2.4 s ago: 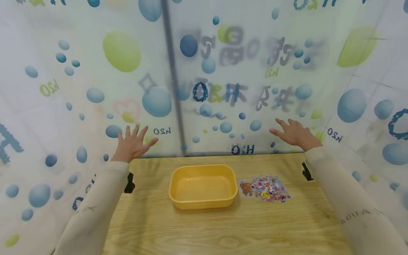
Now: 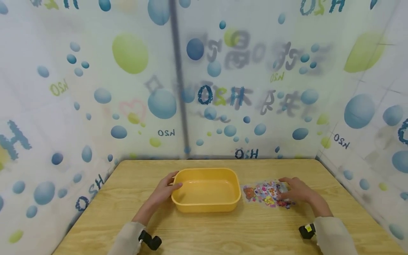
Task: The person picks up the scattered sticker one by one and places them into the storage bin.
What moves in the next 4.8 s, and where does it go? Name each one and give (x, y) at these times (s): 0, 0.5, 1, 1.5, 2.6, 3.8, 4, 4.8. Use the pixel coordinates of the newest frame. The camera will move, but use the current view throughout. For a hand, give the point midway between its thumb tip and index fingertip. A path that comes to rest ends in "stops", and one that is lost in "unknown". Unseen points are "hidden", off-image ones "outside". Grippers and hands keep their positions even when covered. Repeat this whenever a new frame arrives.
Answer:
clear sticker sheet with yellow cartoon character: (272, 195) (272, 195) (272, 195) (272, 194) (275, 192) (274, 179) (271, 174) (270, 170)
right hand: (276, 188) (275, 190) (275, 191) (277, 191) (282, 188) (280, 175) (277, 172) (273, 166)

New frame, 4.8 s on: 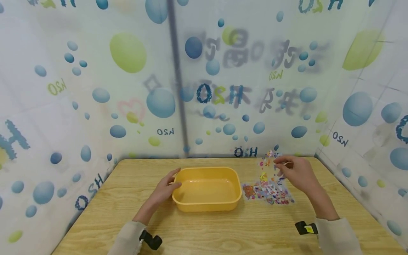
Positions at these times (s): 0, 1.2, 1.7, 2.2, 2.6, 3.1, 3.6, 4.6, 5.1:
clear sticker sheet with yellow cartoon character: (269, 169) (236, 166) (210, 172) (197, 179) (201, 185) (204, 188) (206, 191) stops
right hand: (272, 164) (235, 162) (209, 164) (198, 168) (201, 174) (207, 179) (211, 182) (210, 186) (210, 186)

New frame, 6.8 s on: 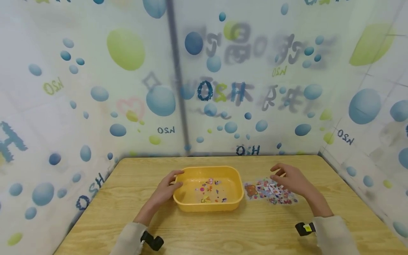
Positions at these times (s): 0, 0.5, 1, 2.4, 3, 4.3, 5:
right hand: (266, 175) (275, 183) (278, 187) (281, 187) (279, 189) (281, 183) (283, 181)

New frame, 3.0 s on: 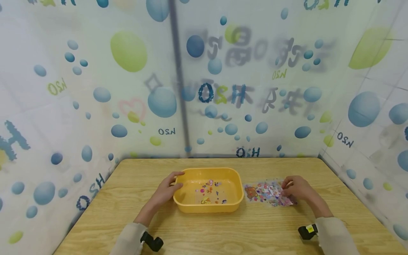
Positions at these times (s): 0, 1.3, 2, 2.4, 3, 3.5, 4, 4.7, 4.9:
clear sheet of small colorful stickers: (278, 193) (276, 189) (276, 187) (275, 184) (273, 177) (269, 175) (266, 175) (254, 178) (247, 180)
right hand: (279, 190) (281, 185) (283, 182) (282, 180) (280, 174) (276, 172) (273, 170) (260, 171) (252, 171)

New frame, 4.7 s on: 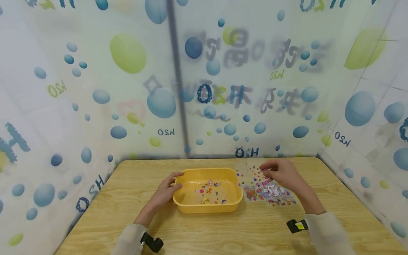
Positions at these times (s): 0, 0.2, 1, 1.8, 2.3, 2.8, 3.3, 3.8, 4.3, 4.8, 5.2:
clear sheet of small colorful stickers: (252, 177) (246, 179) (211, 187) (207, 191) stops
right hand: (258, 171) (251, 170) (216, 177) (209, 180) (212, 183) (215, 184) (214, 190) (216, 186) (224, 175) (246, 172) (264, 179)

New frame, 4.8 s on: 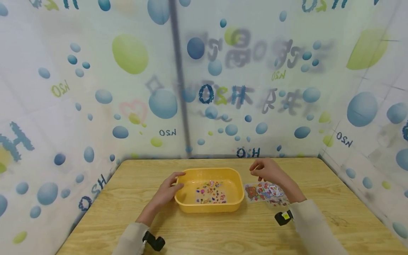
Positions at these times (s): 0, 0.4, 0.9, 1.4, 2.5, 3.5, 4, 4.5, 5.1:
right hand: (247, 172) (265, 179) (276, 181) (277, 186) (278, 189) (279, 190) (281, 189) (281, 190) (284, 185)

